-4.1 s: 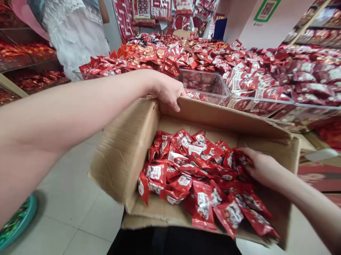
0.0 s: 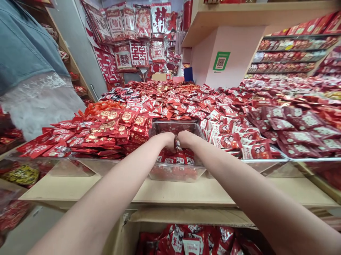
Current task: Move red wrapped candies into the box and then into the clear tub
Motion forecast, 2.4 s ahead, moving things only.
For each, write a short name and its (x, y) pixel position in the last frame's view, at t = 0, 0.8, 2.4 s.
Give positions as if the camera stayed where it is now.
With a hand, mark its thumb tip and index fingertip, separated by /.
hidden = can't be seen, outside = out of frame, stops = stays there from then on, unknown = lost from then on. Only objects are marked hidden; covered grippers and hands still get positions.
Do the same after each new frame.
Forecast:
left hand: (175, 155)/(175, 145) (173, 147)/(171, 140) (174, 143)/(173, 140)
right hand: (181, 147)/(179, 143) (181, 150)/(177, 141) (180, 131)/(180, 130)

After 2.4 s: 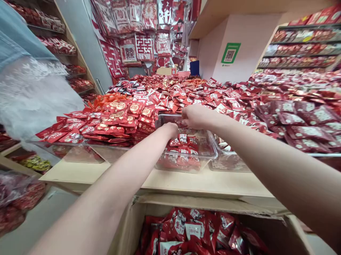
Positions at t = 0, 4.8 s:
left hand: (179, 136)/(177, 134) (189, 126)/(187, 128)
right hand: (186, 124)/(185, 123) (240, 228)/(228, 197)

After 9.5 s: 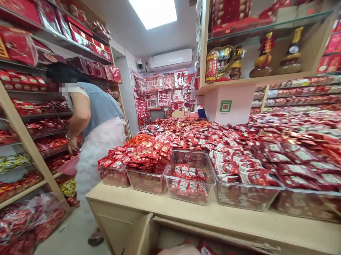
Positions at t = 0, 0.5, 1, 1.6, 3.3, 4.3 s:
red wrapped candy packet: hidden hidden (217, 242) (208, 215) (181, 172) (178, 173)
red wrapped candy packet: hidden hidden hidden hidden (191, 216) (188, 206)

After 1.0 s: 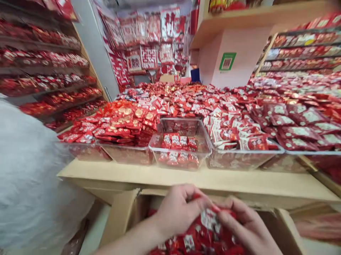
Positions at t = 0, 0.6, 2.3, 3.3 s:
red wrapped candy packet: (209, 214) (200, 188) (167, 141) (164, 142)
red wrapped candy packet: hidden hidden (179, 189) (176, 179)
left hand: (212, 205)/(209, 207) (195, 181)/(195, 183) (178, 182)/(173, 169) (180, 182)/(167, 160)
right hand: (219, 210)/(219, 218) (215, 191)/(212, 192) (174, 143)/(174, 141) (182, 184)/(179, 180)

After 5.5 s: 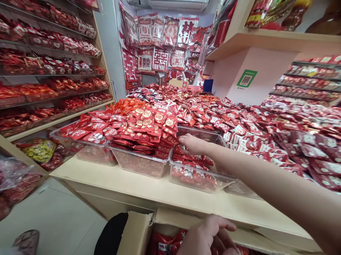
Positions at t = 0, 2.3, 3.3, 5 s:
red wrapped candy packet: (184, 149) (202, 154) (202, 154) hidden
red wrapped candy packet: hidden (242, 240) (223, 213) (195, 149)
left hand: outside/(235, 230) (233, 229)/(219, 233) (223, 205)/(207, 181) (193, 152)/(191, 148)

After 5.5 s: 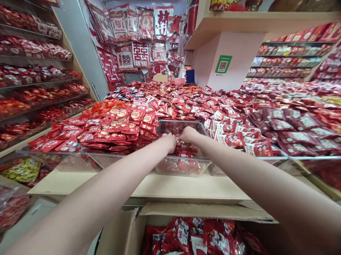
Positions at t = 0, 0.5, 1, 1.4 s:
left hand: (176, 150)/(177, 139) (178, 149)/(177, 144) (173, 160)/(176, 138) (170, 155)/(174, 139)
right hand: (177, 140)/(180, 140) (181, 153)/(181, 149) (175, 145)/(176, 148) (174, 148)/(174, 145)

